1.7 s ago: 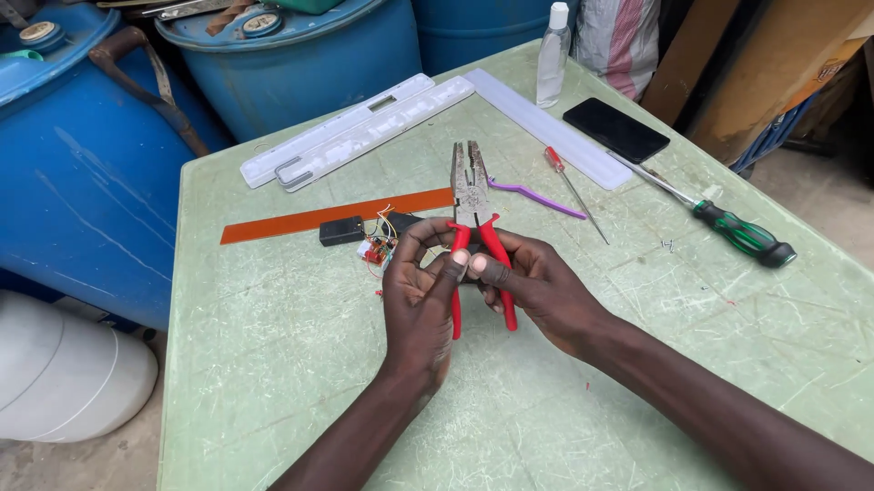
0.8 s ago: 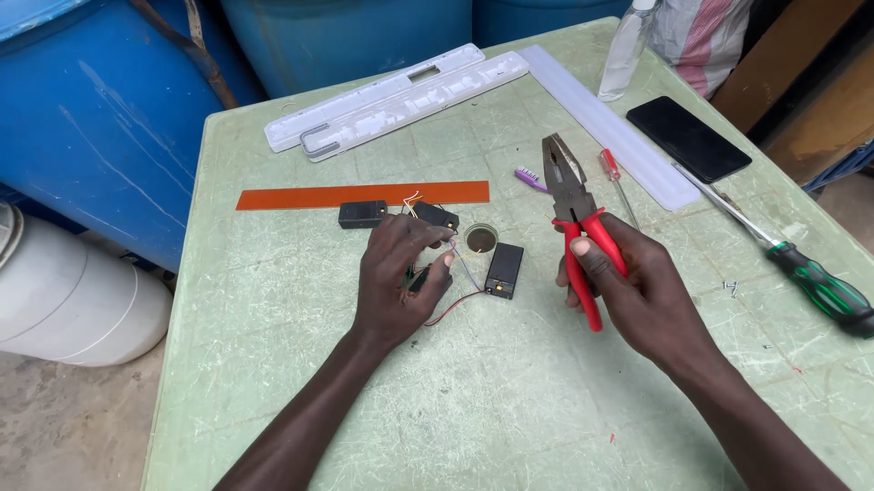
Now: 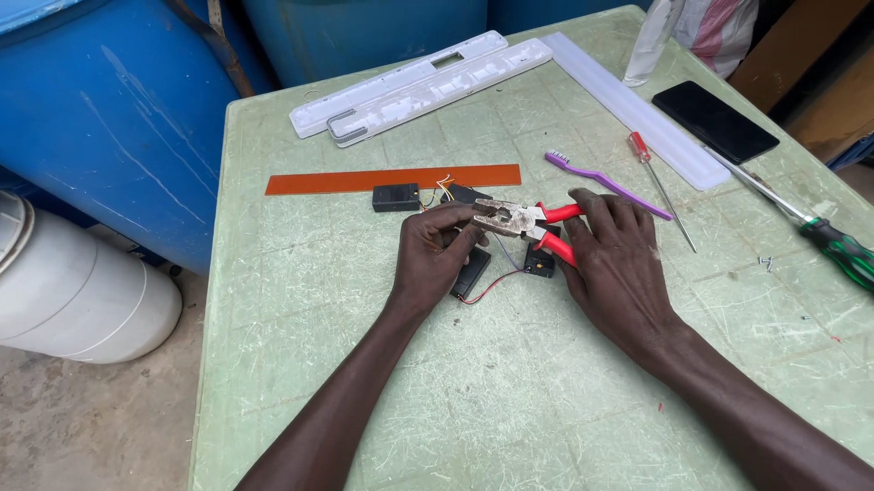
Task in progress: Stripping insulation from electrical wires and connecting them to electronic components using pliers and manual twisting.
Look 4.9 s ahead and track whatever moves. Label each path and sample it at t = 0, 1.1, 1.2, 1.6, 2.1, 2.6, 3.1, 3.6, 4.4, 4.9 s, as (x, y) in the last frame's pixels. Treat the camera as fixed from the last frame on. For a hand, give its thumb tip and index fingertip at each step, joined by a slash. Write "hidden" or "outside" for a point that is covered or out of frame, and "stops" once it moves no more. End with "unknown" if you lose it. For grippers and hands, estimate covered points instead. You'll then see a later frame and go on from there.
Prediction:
red-handled pliers: (530, 224) (522, 222) (523, 222) (525, 224) (525, 212) (525, 210) (580, 179) (662, 121) (577, 116) (572, 122)
thin yellow wire: hidden hidden hidden hidden (491, 213) (489, 213) (489, 213) (487, 212) (488, 209) (506, 225)
left hand: (488, 221)/(498, 214) (487, 222)/(495, 216) (487, 222)/(495, 217) (491, 220)/(497, 220) (490, 214)/(498, 216) (486, 213)/(498, 217) (485, 215)/(496, 217) (482, 213)/(495, 219) (485, 214)/(496, 217) (505, 228)/(509, 239)
right hand: (558, 255)/(572, 232) (547, 250)/(557, 231) (547, 250)/(557, 235) (546, 247)/(562, 246) (538, 230)/(519, 200) (535, 226)/(533, 213) (584, 189)/(577, 184) (651, 142)/(676, 122) (569, 127)/(593, 109) (516, 231)/(509, 209)

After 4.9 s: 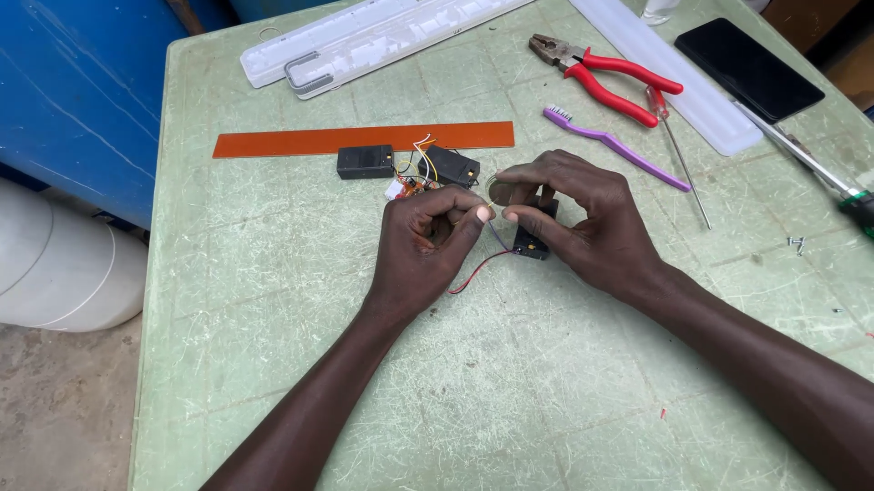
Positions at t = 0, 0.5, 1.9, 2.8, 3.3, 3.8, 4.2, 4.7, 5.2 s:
left hand: (490, 208)/(494, 222) (495, 212)/(503, 215) (495, 208)/(501, 198) (499, 209)/(505, 200) stops
right hand: (503, 213)/(495, 185) (506, 202)/(503, 210) (515, 200)/(508, 185) (518, 205)/(513, 193) (515, 207)/(511, 222) (515, 202)/(508, 193) (516, 205)/(514, 220) (514, 206)/(508, 202) (525, 197)/(520, 197)

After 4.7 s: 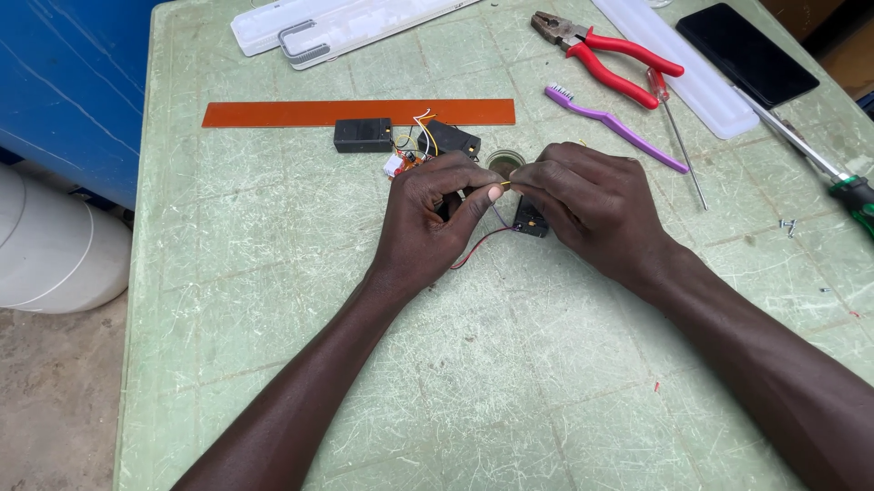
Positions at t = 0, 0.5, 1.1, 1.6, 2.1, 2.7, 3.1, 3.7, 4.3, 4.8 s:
red-handled pliers: (582, 44) (582, 44) (582, 44) (579, 43) (633, 37) (645, 87) (530, 154) (513, 166) (512, 172) (514, 177)
thin yellow wire: (504, 184) (504, 182) (502, 180) (490, 166) (489, 168) (478, 157) (475, 160) hidden hidden (464, 163)
left hand: (500, 181)/(510, 173) (501, 180)/(511, 173) (497, 180)/(505, 169) (486, 174)/(494, 174) (487, 174)/(494, 179) (473, 164)/(483, 157) (474, 163)/(481, 158) (466, 162)/(480, 161) (465, 164)/(478, 167) (462, 159)/(466, 180)
right hand: (515, 179)/(510, 175) (527, 169)/(521, 170) (572, 121)/(569, 128) (592, 76)/(606, 34) (640, 68)/(647, 84) (631, 151)/(598, 135) (548, 199)/(536, 158) (545, 209)/(529, 169) (543, 202)/(527, 176) (532, 215)/(508, 176)

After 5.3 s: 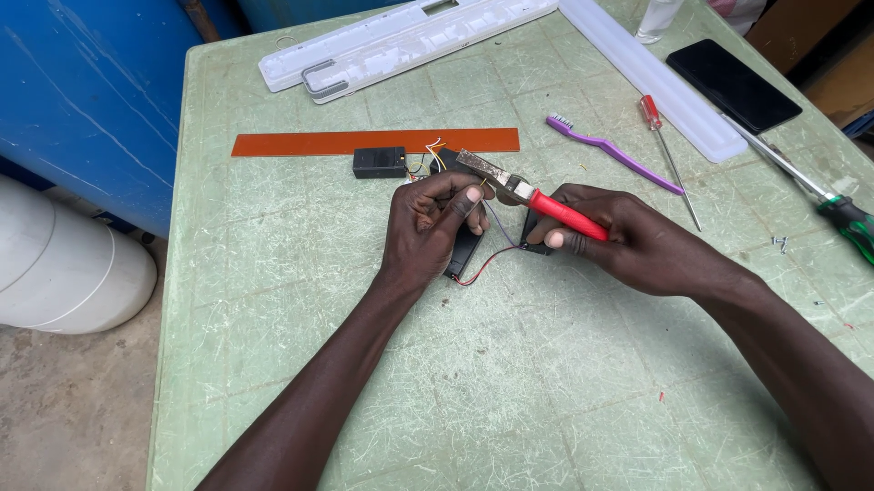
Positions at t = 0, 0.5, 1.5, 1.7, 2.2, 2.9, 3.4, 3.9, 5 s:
red-handled pliers: (527, 195) (539, 197) (521, 195) (516, 198) (519, 200) (586, 148) (621, 131) (554, 182) (519, 202)
left hand: (479, 188)/(492, 197) (475, 186)/(489, 194) (474, 184)/(481, 210) (472, 185)/(483, 199) (475, 187)/(487, 200) (475, 188)/(490, 187) stops
right hand: (546, 241)/(528, 244) (555, 242)/(531, 248) (531, 243)/(520, 203) (529, 242)/(522, 203) (531, 248)/(536, 260) (611, 180)/(571, 205) (619, 172)/(590, 164) (568, 233)/(556, 195) (538, 235)/(528, 202)

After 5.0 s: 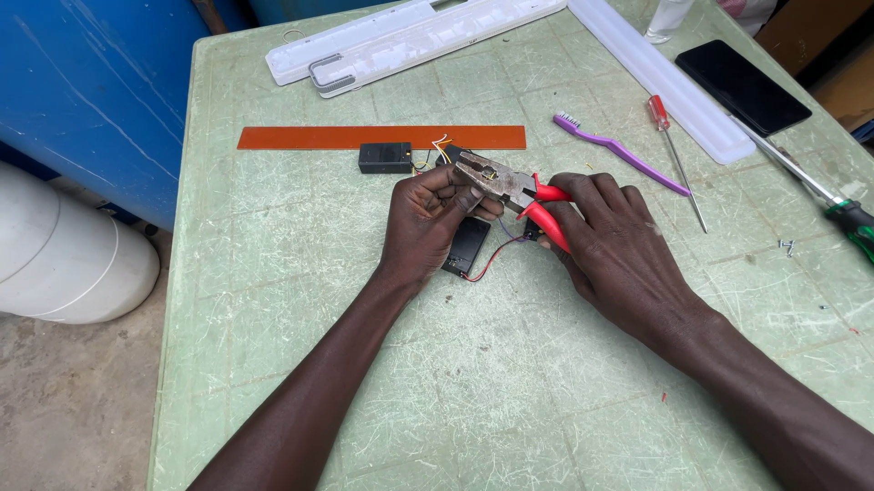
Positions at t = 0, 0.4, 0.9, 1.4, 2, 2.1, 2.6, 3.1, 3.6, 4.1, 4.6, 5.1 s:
red-handled pliers: (527, 199) (528, 201) (559, 180) (586, 70) stops
thin yellow wire: (485, 181) (481, 185) (486, 187) (487, 179) (505, 187) (513, 196) (524, 213) (527, 214) (522, 218) (527, 214) stops
black rectangular battery: (534, 226) (534, 226) (534, 226) (534, 226) (534, 226) (534, 226) (546, 202) (534, 211) (532, 217) (539, 214) (547, 214) (582, 239)
left hand: (484, 185)/(492, 184) (481, 186)/(488, 192) (486, 188)/(495, 194) (484, 183)/(493, 188) (498, 196)/(501, 194) (507, 203)/(509, 204) (520, 218)/(525, 218) (517, 221)/(525, 218) (519, 223)/(527, 222) (517, 219)/(524, 218) (521, 222)/(529, 220) (526, 222)/(533, 216)
right hand: (545, 234)/(536, 200) (541, 240)/(532, 216) (574, 227)/(547, 228) (588, 107)/(617, 110) (548, 177)/(552, 135) (530, 213)/(528, 176) (534, 207)/(535, 215) (538, 209)/(530, 197) (531, 209)/(525, 218) (539, 218)/(530, 201) (544, 216)/(533, 201) (566, 212)/(557, 207)

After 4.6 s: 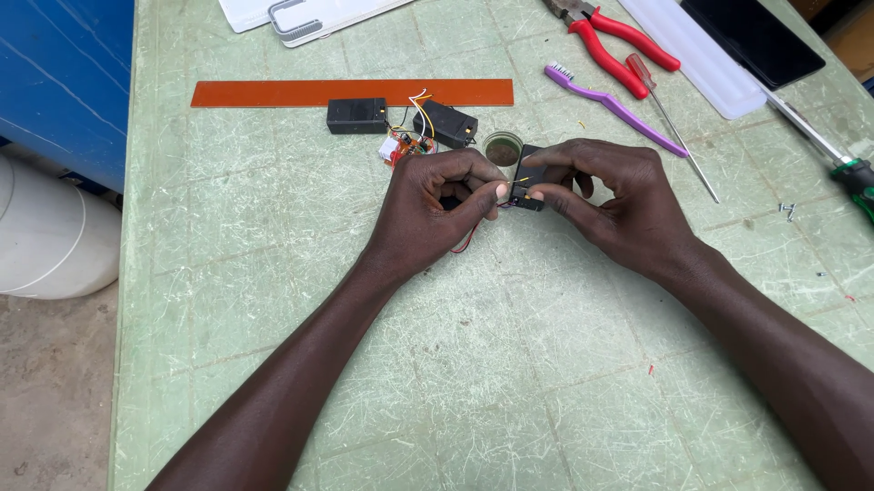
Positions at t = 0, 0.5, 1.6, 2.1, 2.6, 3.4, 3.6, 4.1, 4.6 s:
thin yellow wire: (515, 181) (518, 182) (514, 179) (518, 183) (519, 193) (515, 175) (508, 176) (513, 165) (500, 166)
left hand: (504, 188)/(513, 186) (509, 188)/(517, 182) (514, 189)/(522, 179) (515, 189)/(525, 181) (517, 191)/(533, 186) (516, 181)/(529, 160) (512, 178)/(524, 155) (488, 151)/(498, 122) (448, 267)/(458, 199)
right hand: (529, 181)/(517, 165) (554, 177)/(544, 171) (519, 184)/(519, 185) (527, 187)/(512, 179) (531, 188)/(523, 183) (542, 170)/(532, 176) (537, 173)/(525, 178) (539, 211)/(520, 170) (545, 215)/(537, 102)

